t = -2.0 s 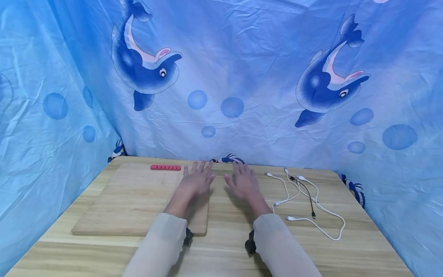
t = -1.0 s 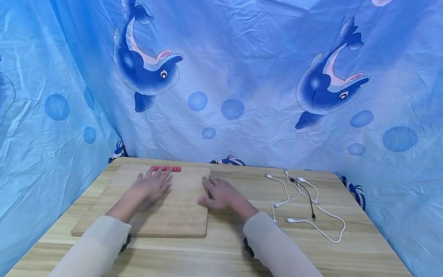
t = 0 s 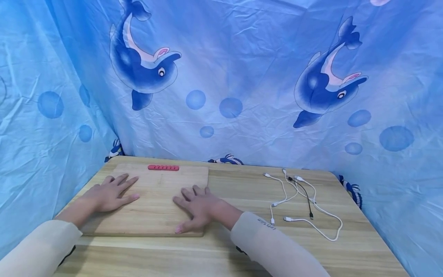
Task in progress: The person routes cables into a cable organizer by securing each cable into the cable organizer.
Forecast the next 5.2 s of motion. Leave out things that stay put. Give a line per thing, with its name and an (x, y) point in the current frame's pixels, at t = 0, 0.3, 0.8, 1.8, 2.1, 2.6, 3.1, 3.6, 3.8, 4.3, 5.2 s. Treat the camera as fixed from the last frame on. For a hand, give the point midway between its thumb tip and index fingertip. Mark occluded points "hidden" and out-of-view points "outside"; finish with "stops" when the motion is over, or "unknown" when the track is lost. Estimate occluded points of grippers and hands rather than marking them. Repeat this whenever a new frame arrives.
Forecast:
wooden board with red cable organizer: (150, 197) (150, 197) (149, 196) (160, 198) (167, 199) (176, 200) (185, 200) (194, 200) (198, 201) (203, 202) (206, 207)
left hand: (131, 188) (131, 188) (132, 188) (143, 189) (148, 190) (158, 191) (168, 191) (177, 191) (180, 191) (186, 192) (188, 198)

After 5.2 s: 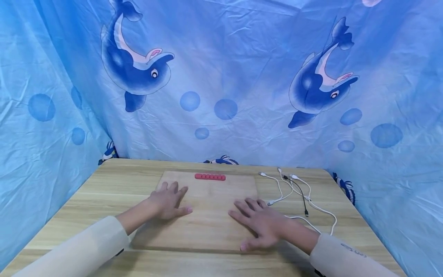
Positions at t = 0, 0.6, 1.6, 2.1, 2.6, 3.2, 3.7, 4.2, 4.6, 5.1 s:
left hand: (185, 200) (185, 204) (185, 203) (194, 197) (202, 201) stops

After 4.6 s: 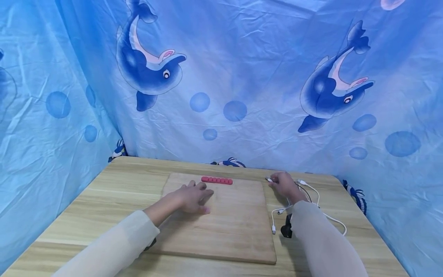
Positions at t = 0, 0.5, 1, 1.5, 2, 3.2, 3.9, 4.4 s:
short white cable: (288, 202) (285, 203) (285, 204) (279, 204) (275, 202) (265, 188) (265, 185) (260, 193)
left hand: (207, 203) (208, 203) (208, 204) (209, 203) (221, 196) (262, 201) (258, 204) (247, 213)
right hand: (268, 184) (263, 181) (264, 180) (267, 174) (267, 166) (256, 146) (261, 140) (259, 145)

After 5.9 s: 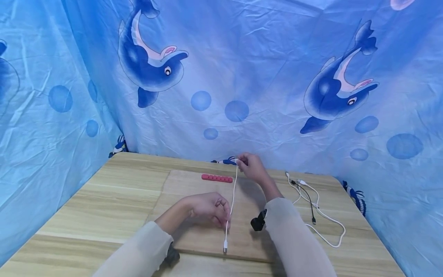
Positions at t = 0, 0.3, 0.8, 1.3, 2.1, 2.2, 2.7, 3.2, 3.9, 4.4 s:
short white cable: (232, 203) (230, 205) (223, 207) (223, 211) (231, 210) (231, 210) (231, 210) (231, 210) (227, 210) (225, 213)
left hand: (224, 222) (221, 223) (216, 222) (214, 226) (217, 237) (218, 232) (225, 217) (229, 212) (223, 216) (222, 219)
right hand: (233, 161) (231, 166) (228, 170) (225, 174) stops

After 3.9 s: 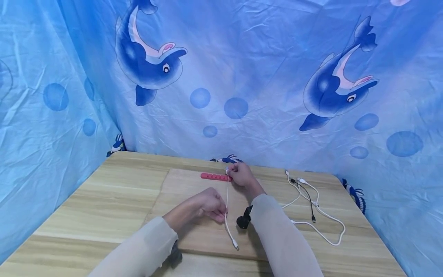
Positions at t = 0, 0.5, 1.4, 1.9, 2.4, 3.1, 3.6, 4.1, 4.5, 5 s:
right hand: (224, 173) (224, 174) (226, 175) (231, 173) (253, 167) (281, 173) (292, 181) (293, 184) stops

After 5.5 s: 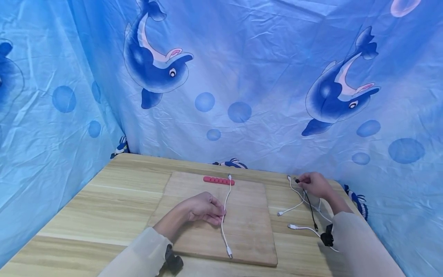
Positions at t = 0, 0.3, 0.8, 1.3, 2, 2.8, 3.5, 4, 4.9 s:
short black cable: (309, 202) (309, 202) (306, 200) (300, 197) (282, 180) (260, 171) (243, 169) (236, 180) (228, 191)
left hand: (220, 217) (220, 217) (221, 217) (220, 213) (221, 207) (235, 188) (234, 187) (225, 199) (218, 210)
right hand: (296, 185) (296, 183) (295, 181) (290, 177) (276, 163) (256, 150) (246, 149) (240, 161) (226, 172)

